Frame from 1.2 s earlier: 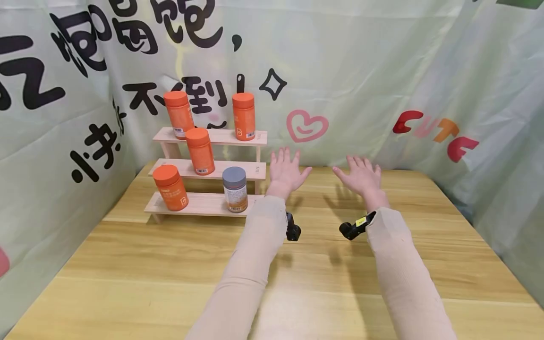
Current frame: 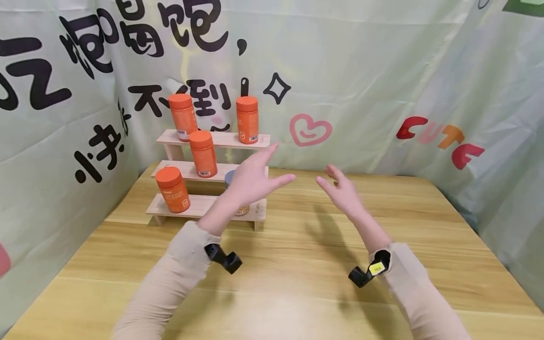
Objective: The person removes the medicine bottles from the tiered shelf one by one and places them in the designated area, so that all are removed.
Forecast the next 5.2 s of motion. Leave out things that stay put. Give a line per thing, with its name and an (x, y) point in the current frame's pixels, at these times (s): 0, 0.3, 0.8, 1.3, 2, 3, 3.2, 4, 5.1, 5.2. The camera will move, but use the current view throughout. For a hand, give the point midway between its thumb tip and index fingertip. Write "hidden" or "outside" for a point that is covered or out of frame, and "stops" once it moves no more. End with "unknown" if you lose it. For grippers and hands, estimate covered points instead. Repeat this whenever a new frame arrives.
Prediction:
three-tier wooden shelf: (212, 175) (212, 175) (212, 175) (212, 175) (211, 174) (211, 174) (211, 174) (220, 176) (253, 180) (255, 180)
orange bottle with white logo: (247, 120) (247, 120) (247, 120) (247, 120) (247, 120) (248, 120) (248, 120) (258, 122) (292, 126) (295, 126)
orange bottle with white label: (184, 117) (184, 117) (184, 117) (184, 117) (184, 117) (184, 118) (184, 118) (193, 119) (227, 123) (230, 123)
orange bottle with barcode: (203, 154) (203, 154) (203, 154) (203, 154) (203, 154) (203, 155) (204, 154) (213, 156) (249, 159) (251, 160)
left hand: (291, 158) (250, 155) (158, 149) (136, 180) (159, 207) (162, 204) (163, 203) (171, 205) (200, 209) (202, 210)
right hand: (327, 171) (315, 179) (289, 192) (272, 205) (267, 210) (266, 208) (267, 208) (278, 210) (312, 215) (314, 216)

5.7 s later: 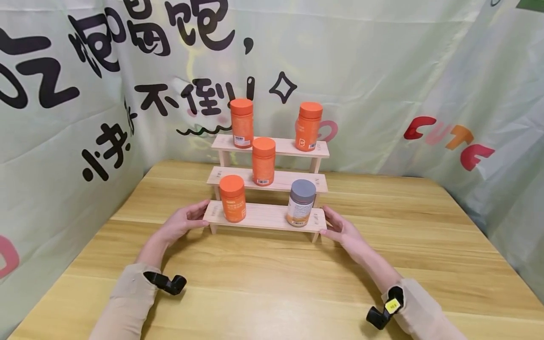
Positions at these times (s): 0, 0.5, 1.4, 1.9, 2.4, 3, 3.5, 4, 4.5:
orange bottle with white logo: (308, 127) (313, 129) (313, 128) (313, 128) (313, 128) (313, 128) (315, 128) (332, 130) (357, 136)
right hand: (327, 220) (332, 222) (368, 170) (356, 137) (336, 125) (318, 116) (321, 119) (339, 119) (364, 126)

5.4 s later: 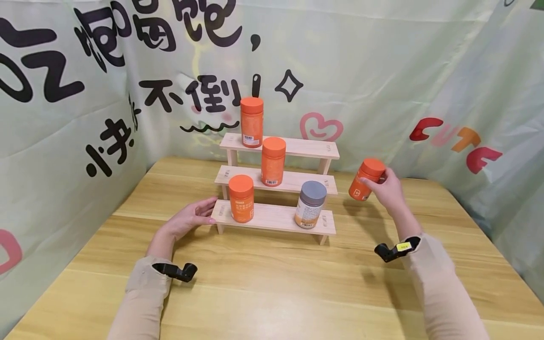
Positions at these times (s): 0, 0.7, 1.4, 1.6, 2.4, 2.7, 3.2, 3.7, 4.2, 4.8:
orange bottle with white logo: (366, 179) (368, 192) stops
right hand: (375, 173) (376, 187) (376, 188) (377, 190) (400, 183) (404, 171) (395, 153) (364, 130) (327, 111) (278, 103)

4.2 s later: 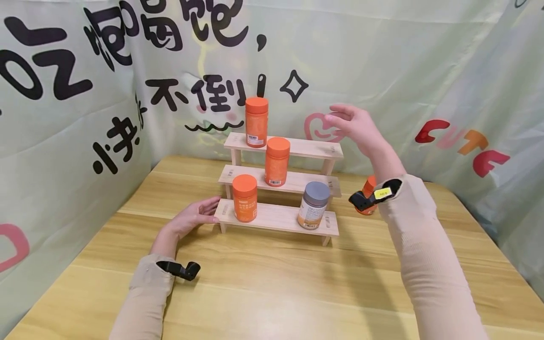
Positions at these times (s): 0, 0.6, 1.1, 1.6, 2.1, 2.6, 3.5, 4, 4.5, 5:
orange bottle with white label: (257, 123) (257, 123) (257, 122) (257, 124) (270, 115) (305, 116) (378, 130) (414, 157) (423, 183) (418, 200)
right hand: (332, 112) (283, 103) (261, 108) (259, 110) (276, 100) (310, 101) (387, 116) (424, 144) (433, 174) (426, 191)

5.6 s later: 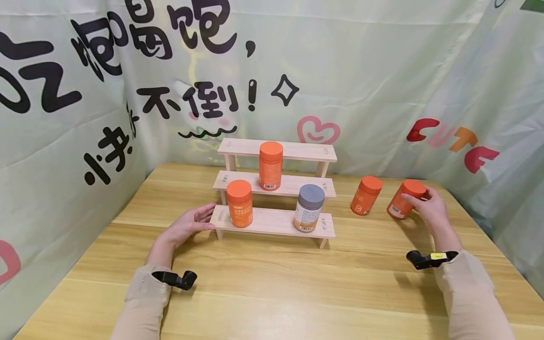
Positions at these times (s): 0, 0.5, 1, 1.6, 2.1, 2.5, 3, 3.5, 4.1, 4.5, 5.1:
orange bottle with barcode: (270, 166) (270, 166) (270, 166) (270, 166) (270, 166) (270, 166) (270, 166) (271, 166) (273, 165) (286, 157) (323, 154)
right hand: (416, 191) (423, 190) (428, 174) (389, 149) (340, 139) (307, 141) (280, 150) (275, 154) (278, 152) (292, 143) (331, 141)

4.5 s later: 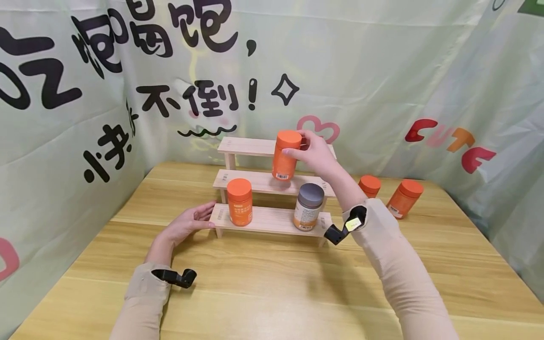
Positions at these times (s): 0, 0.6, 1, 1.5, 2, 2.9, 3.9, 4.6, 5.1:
orange bottle with barcode: (286, 156) (323, 154) (350, 157) (381, 167) (398, 188) (396, 213) stops
right hand: (292, 142) (331, 140) (360, 145) (394, 155) (413, 176) (409, 204) (408, 208) (414, 207) (420, 195)

